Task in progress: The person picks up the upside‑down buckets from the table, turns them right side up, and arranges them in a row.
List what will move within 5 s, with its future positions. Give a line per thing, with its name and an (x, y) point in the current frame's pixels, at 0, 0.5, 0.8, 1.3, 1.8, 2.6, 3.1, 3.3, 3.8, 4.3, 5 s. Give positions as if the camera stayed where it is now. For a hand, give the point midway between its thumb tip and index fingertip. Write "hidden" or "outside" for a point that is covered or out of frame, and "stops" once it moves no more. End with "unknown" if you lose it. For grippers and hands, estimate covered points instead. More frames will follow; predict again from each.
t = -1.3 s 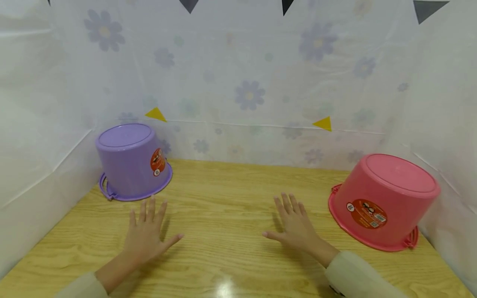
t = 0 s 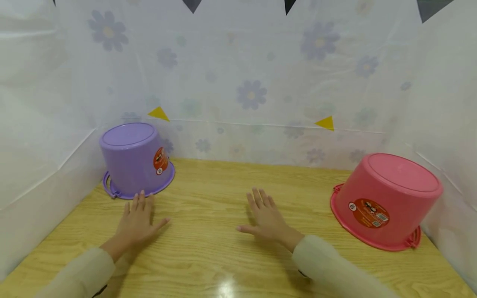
purple plastic bucket: (137, 161) (137, 161) (137, 161) (137, 161) (137, 161) (139, 162) (140, 163) (141, 163) (142, 165) (146, 167) (149, 168)
left hand: (162, 206) (156, 206) (154, 206) stops
right hand: (245, 210) (235, 209) unknown

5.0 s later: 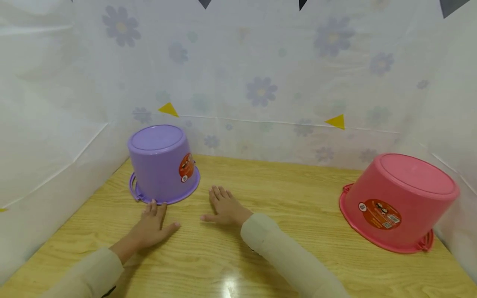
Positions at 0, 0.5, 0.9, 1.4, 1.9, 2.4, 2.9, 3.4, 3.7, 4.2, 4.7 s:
purple plastic bucket: (163, 165) (169, 166) (173, 167) (181, 169) (187, 172) (191, 173) (197, 172) (201, 174) (204, 174) (208, 174) (212, 176)

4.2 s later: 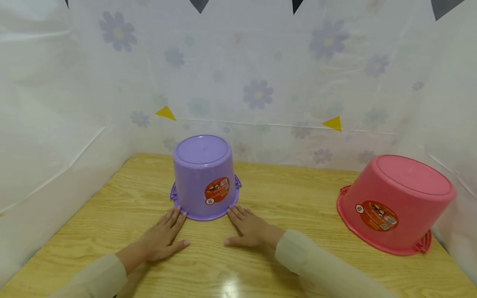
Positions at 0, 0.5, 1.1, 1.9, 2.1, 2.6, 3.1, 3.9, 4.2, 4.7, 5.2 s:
purple plastic bucket: (205, 177) (209, 179) (212, 181) (216, 183) (217, 184) (219, 185) stops

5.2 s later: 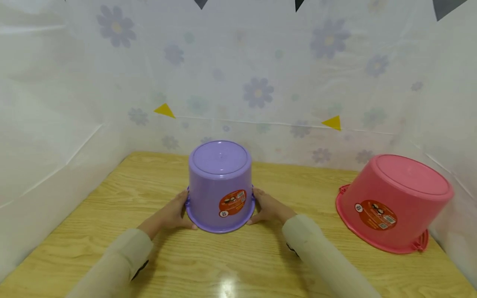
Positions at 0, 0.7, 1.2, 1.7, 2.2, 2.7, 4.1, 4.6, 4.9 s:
purple plastic bucket: (220, 186) (220, 193) (219, 190) (219, 171) (218, 161) (220, 163) (218, 174) (218, 169) (217, 176)
left hand: (195, 207) (194, 215) (192, 213) (190, 196) (189, 186) (184, 184) (181, 174) (178, 168) (177, 167)
right hand: (250, 203) (250, 214) (252, 212) (256, 194) (255, 185) (257, 183) (258, 181) (255, 177) (254, 175)

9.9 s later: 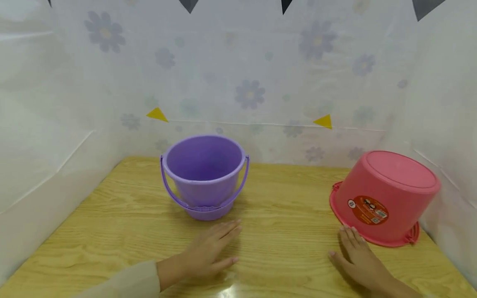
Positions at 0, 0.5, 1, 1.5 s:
left hand: (242, 243) (250, 240) (259, 234) (274, 227)

